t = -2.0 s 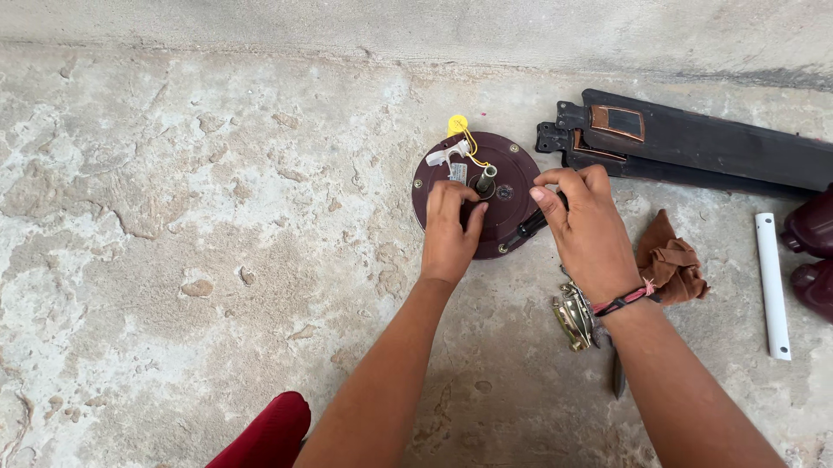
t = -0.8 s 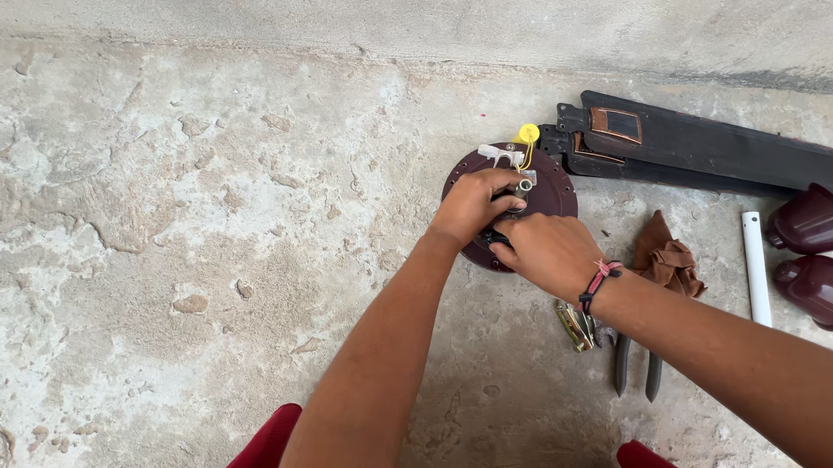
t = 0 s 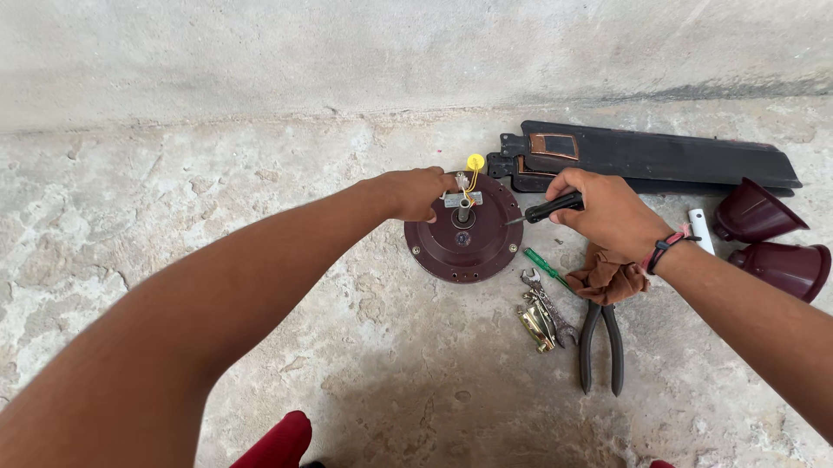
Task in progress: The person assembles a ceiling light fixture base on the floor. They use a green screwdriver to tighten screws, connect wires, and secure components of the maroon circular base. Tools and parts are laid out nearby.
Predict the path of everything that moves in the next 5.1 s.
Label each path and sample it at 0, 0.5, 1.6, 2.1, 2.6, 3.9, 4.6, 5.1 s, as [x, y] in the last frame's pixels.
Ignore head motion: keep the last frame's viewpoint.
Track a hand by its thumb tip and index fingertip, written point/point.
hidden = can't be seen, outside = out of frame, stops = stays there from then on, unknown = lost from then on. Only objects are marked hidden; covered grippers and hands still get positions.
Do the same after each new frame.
maroon circular fan motor base: [463, 229] [454, 232] [429, 235] [427, 226] [425, 216] stops
black-handled screwdriver: [545, 209] [542, 213] [506, 212] [482, 221] [479, 228] [461, 228] [458, 246] [469, 246]
left hand: [431, 220]/[454, 190] [461, 217]/[452, 211] [436, 215]/[428, 203] [441, 217]/[427, 200] [438, 267]/[442, 245] [442, 278]/[455, 250] stops
right hand: [551, 219]/[554, 201] [537, 212]/[540, 196] [505, 206]/[512, 190] [483, 224]/[486, 205] [481, 229]/[482, 210] [455, 239]/[466, 217] [468, 243]/[475, 232] [485, 253]/[484, 241]

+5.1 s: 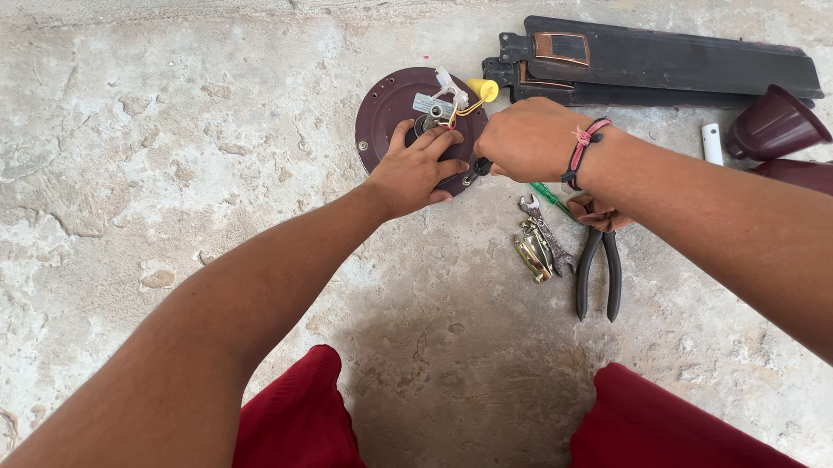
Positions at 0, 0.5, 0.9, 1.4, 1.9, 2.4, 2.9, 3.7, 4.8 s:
maroon circular fan motor base: [422, 134] [427, 132] [440, 127] [446, 128] [432, 142] [425, 145] [421, 158] [425, 140] [429, 122]
black-handled screwdriver: [482, 166] [463, 176] [442, 181] hidden hidden hidden [514, 135] [511, 161] [511, 186]
left hand: [448, 204]/[463, 171] [434, 207]/[453, 177] [435, 206]/[452, 177] [423, 125]/[412, 82] [495, 93]/[478, 124] [483, 76]/[472, 129] [471, 79]/[465, 128] [480, 75]/[473, 121] [500, 80]/[487, 126]
right hand: [498, 175]/[497, 160] [476, 161]/[464, 160] [459, 169]/[469, 153] [442, 174]/[443, 169] [483, 151]/[484, 155] [515, 145]/[513, 145] [517, 146]/[518, 137] [502, 162]/[536, 161] [506, 182]/[508, 198]

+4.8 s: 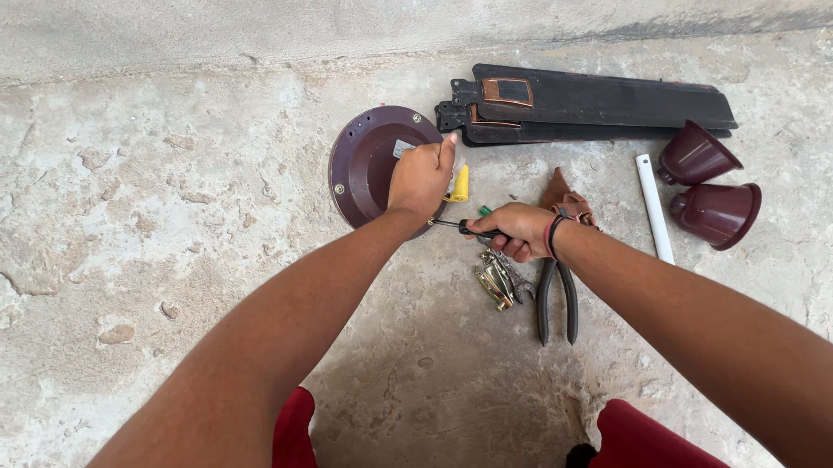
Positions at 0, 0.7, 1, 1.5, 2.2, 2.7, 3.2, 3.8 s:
maroon circular fan motor base: [389, 173] [382, 206] [378, 205] [377, 209] [385, 204] [385, 207] [385, 205] [390, 202]
black-handled screwdriver: [474, 229] [482, 183] [456, 145] [472, 155] [460, 161] [463, 158] [442, 167] [453, 171]
left hand: [453, 134]/[445, 174] [414, 142]/[396, 180] [422, 183]/[415, 170] [412, 182]/[399, 144] [419, 170]/[408, 143] [416, 170]/[401, 147] [415, 170]/[395, 124] [424, 173]/[399, 138]
right hand: [469, 225]/[472, 240] [491, 191]/[478, 177] [461, 155]/[450, 134] [474, 173]/[467, 153] [466, 175]/[455, 162] [467, 173]/[458, 158] [458, 168]/[451, 157] [458, 171]/[464, 165]

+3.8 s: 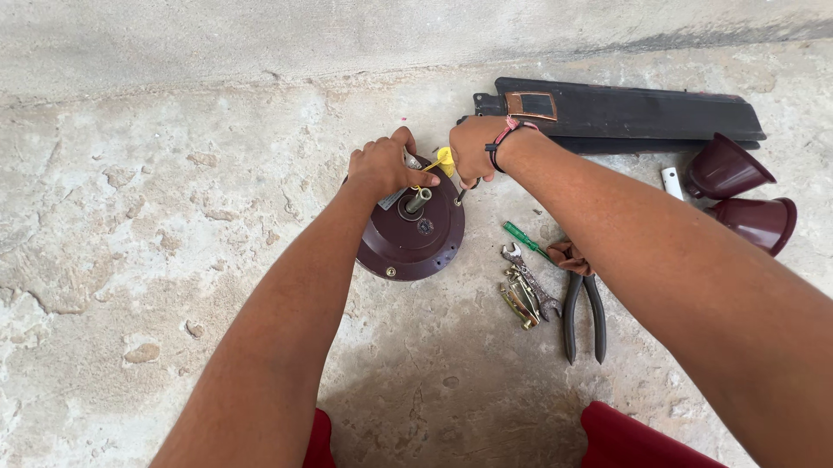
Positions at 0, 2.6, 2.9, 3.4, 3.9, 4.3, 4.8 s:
left hand: [438, 188]/[411, 153] outside [387, 66]/[399, 80] [409, 195]/[412, 169] [409, 167]/[391, 141] [419, 171]/[427, 145] [417, 160]/[419, 156]

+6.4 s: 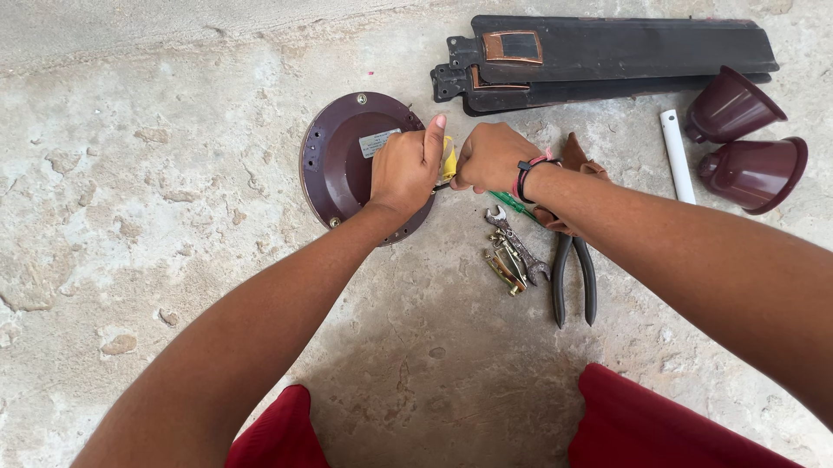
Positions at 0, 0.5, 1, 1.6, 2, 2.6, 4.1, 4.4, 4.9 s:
maroon circular fan motor base: [368, 169] [363, 179] [359, 191] [372, 175] [369, 167] [370, 171] [370, 204] stops
black-handled screwdriver: [450, 183] [459, 173] [461, 176] [464, 180] [466, 183] [447, 182] [522, 171] stops
brown cloth rag: [575, 175] [575, 175] [575, 175] [575, 175] [575, 175] [575, 175] [610, 219] [577, 136] [483, 158]
left hand: [441, 117]/[432, 167] [428, 113]/[422, 161] [404, 107]/[399, 160] [458, 123]/[447, 173] [451, 121]/[437, 172] [446, 118]/[435, 162] [496, 139]/[490, 135] [513, 72]/[522, 88] [408, 115]/[388, 86]
right hand: [457, 187]/[467, 184] [460, 177]/[469, 178] [461, 176]/[468, 165] [458, 187]/[486, 187] [454, 189]/[482, 195] [461, 188]/[477, 173] [590, 215]/[587, 191] [558, 98]/[555, 80] [473, 110]/[452, 68]

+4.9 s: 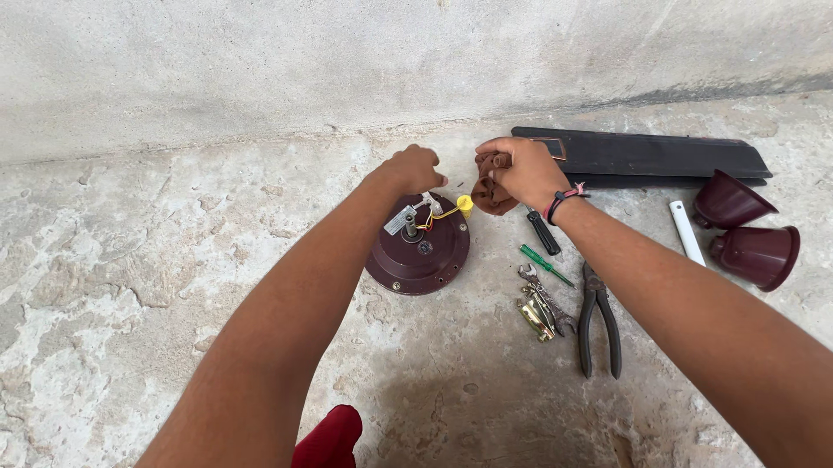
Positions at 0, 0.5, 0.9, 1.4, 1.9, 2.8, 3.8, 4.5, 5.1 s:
brown cloth rag: [492, 186] [477, 230] [399, 176] [431, 165] [398, 194] [349, 163] [338, 173] [285, 206] [314, 187]
left hand: [450, 181]/[437, 163] [419, 210]/[421, 194] [394, 189]/[407, 198] [393, 198]/[395, 196] [381, 211]/[380, 207] [393, 222]/[400, 214] [395, 206]/[398, 219] [378, 186]/[397, 212] [375, 181]/[394, 206]
right hand: [494, 173]/[480, 147] [504, 250]/[476, 239] [437, 200]/[412, 172] [458, 188]/[449, 176] [437, 191]/[423, 178] [430, 199]/[419, 203] [413, 189]/[411, 194] [388, 218]/[376, 223] [407, 203]/[400, 205]

